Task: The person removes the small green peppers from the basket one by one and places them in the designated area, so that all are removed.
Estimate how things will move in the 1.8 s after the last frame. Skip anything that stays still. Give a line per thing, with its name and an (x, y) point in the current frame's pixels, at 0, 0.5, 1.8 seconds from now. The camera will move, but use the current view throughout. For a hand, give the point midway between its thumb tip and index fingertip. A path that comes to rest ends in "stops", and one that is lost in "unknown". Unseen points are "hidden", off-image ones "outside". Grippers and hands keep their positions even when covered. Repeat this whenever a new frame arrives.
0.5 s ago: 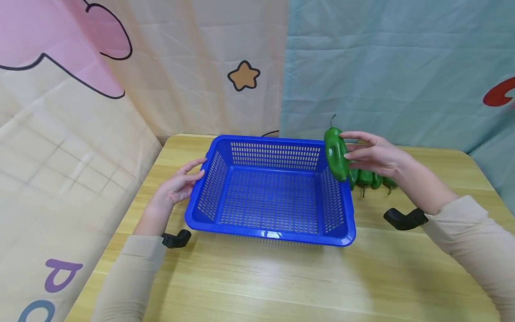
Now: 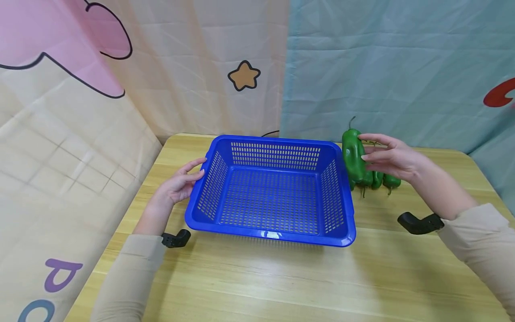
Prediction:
green pepper: (354, 157) (369, 159) (404, 167)
right hand: (362, 147) (380, 151) (415, 161)

